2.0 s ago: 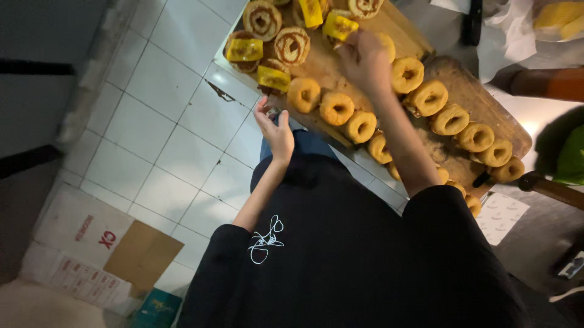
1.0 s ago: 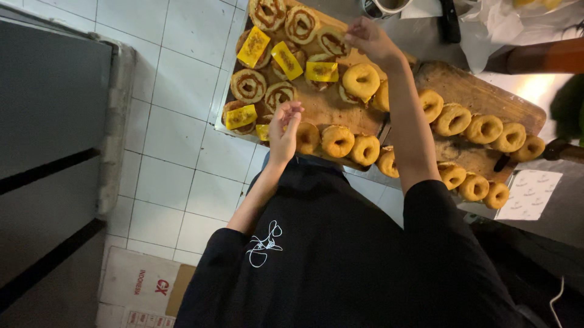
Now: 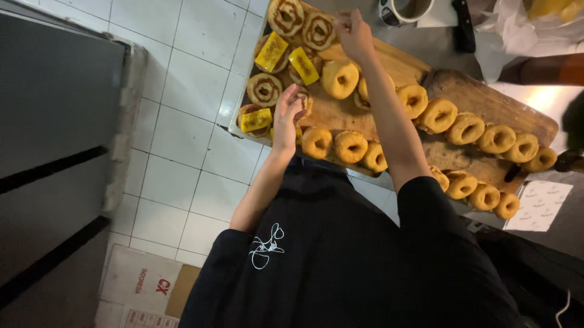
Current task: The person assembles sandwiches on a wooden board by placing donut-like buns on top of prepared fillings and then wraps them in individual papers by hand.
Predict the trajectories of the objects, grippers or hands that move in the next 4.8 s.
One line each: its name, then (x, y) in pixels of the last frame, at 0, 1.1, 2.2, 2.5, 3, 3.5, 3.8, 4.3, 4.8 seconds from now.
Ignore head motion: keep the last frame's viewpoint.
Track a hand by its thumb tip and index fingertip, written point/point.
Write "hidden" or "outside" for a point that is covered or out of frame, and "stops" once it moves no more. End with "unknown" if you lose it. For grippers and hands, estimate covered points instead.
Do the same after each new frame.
donut bun top with sauce swirl: (318, 30) (325, 70) stops
donut bun top with sauce swirl: (302, 101) (302, 101) (311, 114) (323, 135) (305, 147) stops
donut bun top with sauce swirl: (286, 15) (286, 15) (286, 15) (286, 15) (286, 15) (286, 15) (304, 27) (297, 60) (296, 61)
left hand: (296, 102)/(295, 87) (290, 121)/(287, 106) (289, 151)/(285, 143) (286, 149)/(283, 141) (276, 145)/(268, 137) (267, 126)/(253, 117) (265, 123)/(251, 114) (263, 122)/(250, 113) (275, 76)/(263, 63)
right hand: (338, 24)/(341, 12) (323, 88)/(324, 73) (322, 102)/(321, 100) (320, 130)/(319, 116) (317, 132)/(318, 118) (333, 9)/(333, 9) (323, 15)/(321, 15) (300, 76)/(298, 60) (298, 84)/(296, 72)

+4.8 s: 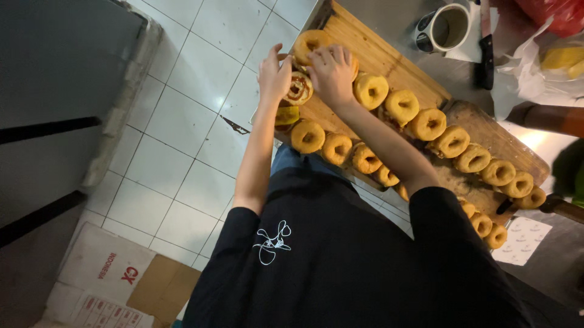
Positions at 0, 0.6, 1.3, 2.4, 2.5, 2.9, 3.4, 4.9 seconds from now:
donut bun top with sauce swirl: (348, 66) (344, 65) (347, 66) (339, 56) stops
donut bun top with sauce swirl: (312, 46) (315, 47) (313, 34) stops
donut bun top with sauce swirl: (297, 88) (297, 88) (297, 88) (283, 68) (278, 71) (265, 91) (269, 92) outside
left hand: (288, 57)/(279, 43) (301, 54)/(280, 41) (301, 52)/(280, 39) (259, 63)/(269, 62) (256, 66)/(270, 65) (253, 76)/(269, 77) (255, 90)/(260, 84) (371, 200)/(368, 183)
right hand: (309, 70)/(310, 57) (330, 67)/(350, 40) (334, 74)/(352, 52) (304, 74)/(304, 66) (300, 82)/(301, 71) (289, 107)/(286, 97) (286, 117)/(282, 100) (392, 203)/(393, 202)

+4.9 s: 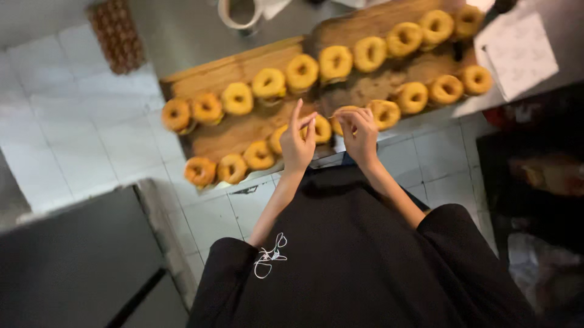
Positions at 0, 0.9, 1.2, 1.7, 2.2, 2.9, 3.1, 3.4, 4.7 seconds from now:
white printed wrapping paper sheet: (518, 55) (518, 55) (515, 138) (561, 143) outside outside outside outside outside
left hand: (312, 119)/(298, 98) (426, 148)/(419, 132) (429, 148)/(411, 134) (463, 148)/(443, 128) (491, 143)/(477, 119) (491, 135)/(486, 120) (490, 136)/(485, 121) stops
right hand: (338, 116)/(338, 114) (435, 142)/(442, 131) (452, 146)/(479, 136) (473, 148)/(504, 144) (495, 142)/(526, 145) (501, 135)/(529, 141) (501, 135)/(529, 141) (500, 135)/(527, 141) (510, 140)/(507, 138)

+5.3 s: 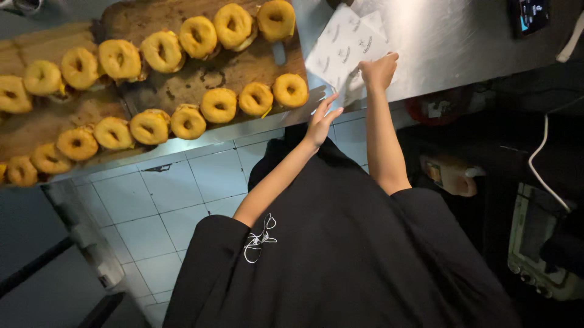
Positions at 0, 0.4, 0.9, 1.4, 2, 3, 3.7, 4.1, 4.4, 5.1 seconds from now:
white printed wrapping paper sheet: (343, 50) (347, 55) (346, 67) (362, 81) (385, 71) (345, 53) (315, 85) (281, 106) (258, 129) (229, 120)
white printed wrapping paper sheet: hidden hidden hidden hidden (393, 66) (427, 28) (390, 28) (390, 41) stops
left hand: (340, 109)/(337, 94) (326, 114)/(326, 97) (338, 103)/(338, 79) (344, 88)/(368, 90) (365, 75)/(382, 69) (343, 70)/(344, 70) (300, 105)/(304, 98) (275, 130)/(276, 120) (241, 141)/(247, 127) (213, 142)/(212, 134)
right hand: (362, 65)/(390, 56) (374, 61)/(379, 60) (343, 108)/(347, 104) (360, 94)/(371, 86) (382, 76)/(392, 66) (452, 44)/(455, 50) (416, 48)/(418, 50) (398, 60)/(413, 49) (330, 55)/(323, 52) (240, 100)/(232, 91)

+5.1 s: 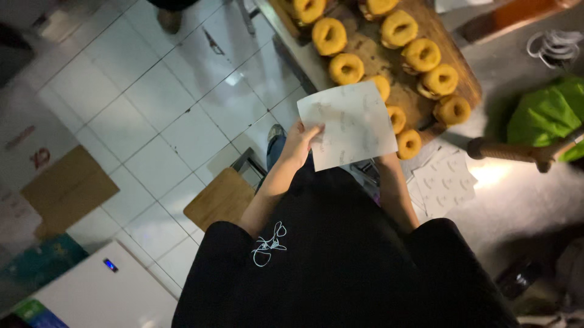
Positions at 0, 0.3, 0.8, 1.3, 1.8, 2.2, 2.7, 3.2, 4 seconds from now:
donut sandwich with cheese: (408, 143) (408, 143) (408, 143) (408, 143) (408, 143) (408, 143) (408, 143) (405, 123) (405, 121)
white printed wrapping paper sheet: (348, 124) (329, 115) (302, 101) (337, 109) (320, 119) (325, 111) (340, 97) (347, 99) (357, 94)
left hand: (320, 125)/(321, 118) (303, 122)/(304, 114) (285, 112)/(289, 109) (276, 95)/(290, 90) (274, 104)/(311, 99) (299, 115)/(305, 109) (315, 98)/(320, 85) (323, 100)/(326, 88) (332, 95)/(337, 84)
right hand: (370, 122)/(366, 108) (380, 90)/(358, 86) (331, 89)/(331, 92) (355, 118)/(351, 117) (351, 120)/(345, 126) (388, 140)/(393, 134) (399, 133)/(395, 137) (393, 132)/(391, 132) (389, 128)/(393, 128)

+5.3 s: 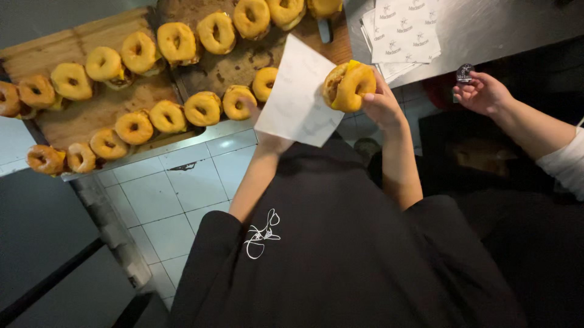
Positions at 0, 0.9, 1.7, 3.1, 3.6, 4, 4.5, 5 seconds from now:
donut sandwich with cheese: (349, 87) (340, 94) (339, 86) (330, 142) (343, 102) (336, 105) (333, 114) (333, 122)
white printed wrapping paper sheet: (299, 93) (308, 109) (315, 107) (297, 133) (322, 110) (318, 115) (295, 121) (295, 128)
left hand: (238, 103)/(294, 83) (287, 91)/(311, 79) (300, 106)/(316, 87) (324, 160)/(336, 112) (317, 111)/(323, 102) (298, 98)/(321, 96) (288, 94)/(318, 89) (292, 100)/(318, 93)
right hand: (368, 96)/(356, 67) (357, 90)/(347, 76) (355, 84)/(348, 73) (340, 164)/(346, 119) (347, 113)/(354, 86) (343, 104)/(347, 88) (347, 100)/(334, 91) (340, 112)/(329, 99)

